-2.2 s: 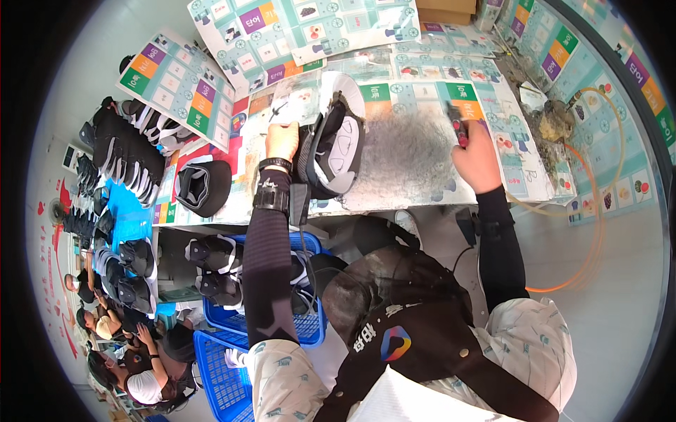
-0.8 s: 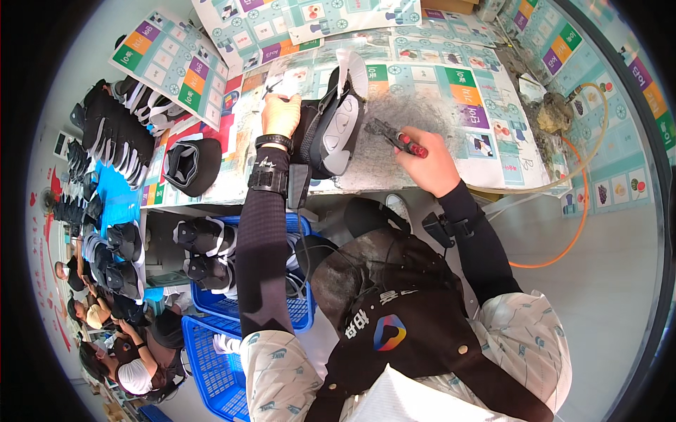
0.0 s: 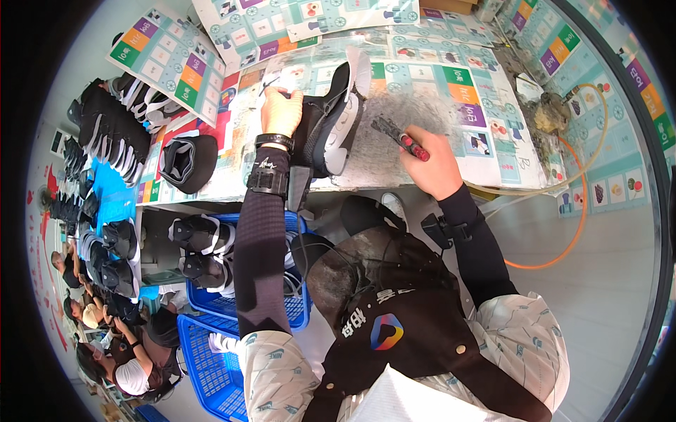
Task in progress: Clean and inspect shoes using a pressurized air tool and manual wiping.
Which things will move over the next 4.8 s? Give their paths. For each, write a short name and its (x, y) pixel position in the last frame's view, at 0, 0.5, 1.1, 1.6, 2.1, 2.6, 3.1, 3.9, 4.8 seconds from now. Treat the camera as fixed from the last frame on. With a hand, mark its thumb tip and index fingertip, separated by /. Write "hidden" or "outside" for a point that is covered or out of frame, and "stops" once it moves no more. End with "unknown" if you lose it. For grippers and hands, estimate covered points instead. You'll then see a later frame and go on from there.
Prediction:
black and white shoe upper: (328, 118) (331, 118) (330, 117) (314, 73) (327, 100) (325, 107) (324, 97) (307, 99) (305, 123)
red and black air spray gun: (401, 139) (397, 151) (404, 141) (411, 134) (387, 129) (389, 146) (404, 135) (368, 107) (371, 119)
left hand: (298, 91)/(281, 92) (299, 91)/(281, 92) (295, 94)/(280, 94) (265, 71)/(267, 66) (292, 84)/(282, 83) (291, 93)/(277, 86) (286, 87)/(290, 70) (272, 98)/(278, 83) (279, 86)/(281, 91)
right hand: (406, 151)/(407, 145) (399, 164)/(402, 155) (405, 155)/(405, 147) (411, 152)/(403, 138) (391, 146)/(392, 135) (396, 155)/(396, 145) (408, 157)/(402, 145) (382, 121)/(379, 115) (381, 131)/(381, 125)

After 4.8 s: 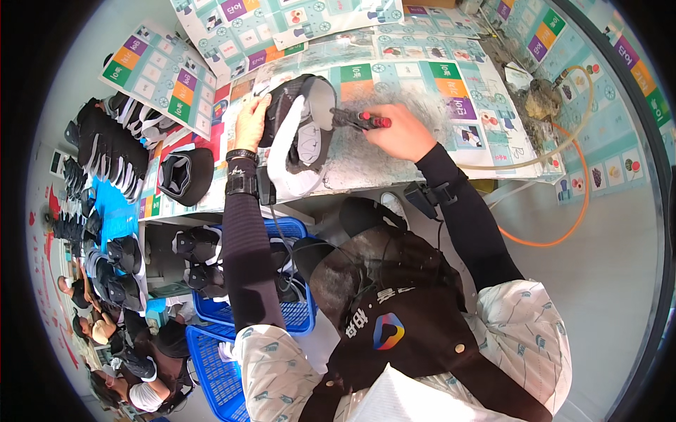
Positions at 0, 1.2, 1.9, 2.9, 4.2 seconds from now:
black and white shoe upper: (298, 129) (301, 139) (303, 138) (312, 122) (341, 106)
red and black air spray gun: (360, 120) (364, 131) (364, 144) (440, 144) (409, 124)
left hand: (270, 94)/(272, 99) (269, 107)/(265, 106) (271, 107)/(267, 106) (306, 127)/(301, 120) (367, 75)/(356, 71)
right hand: (371, 131)/(371, 125) (368, 147)/(368, 134) (371, 159)/(368, 142) (440, 165)/(427, 148) (412, 140)/(415, 133)

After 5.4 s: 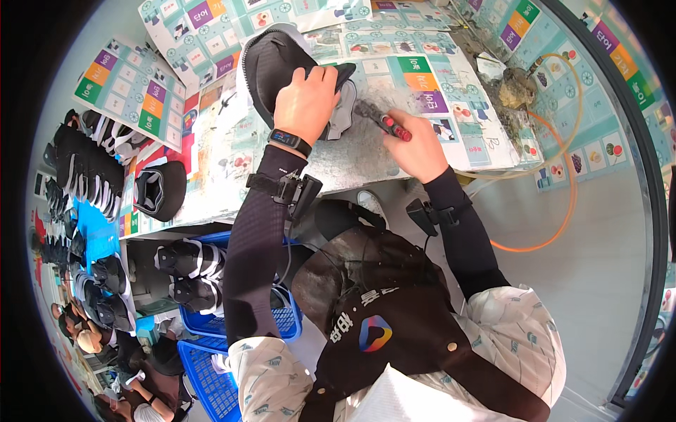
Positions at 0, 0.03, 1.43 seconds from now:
black and white shoe upper: (290, 79) (290, 80) (280, 107)
red and black air spray gun: (383, 120) (384, 120) (379, 136)
left hand: (332, 93)/(328, 76) (333, 94)/(329, 78) (289, 121)/(271, 119)
right hand: (387, 137)/(387, 128) (389, 136)/(388, 129) (377, 154)/(372, 136)

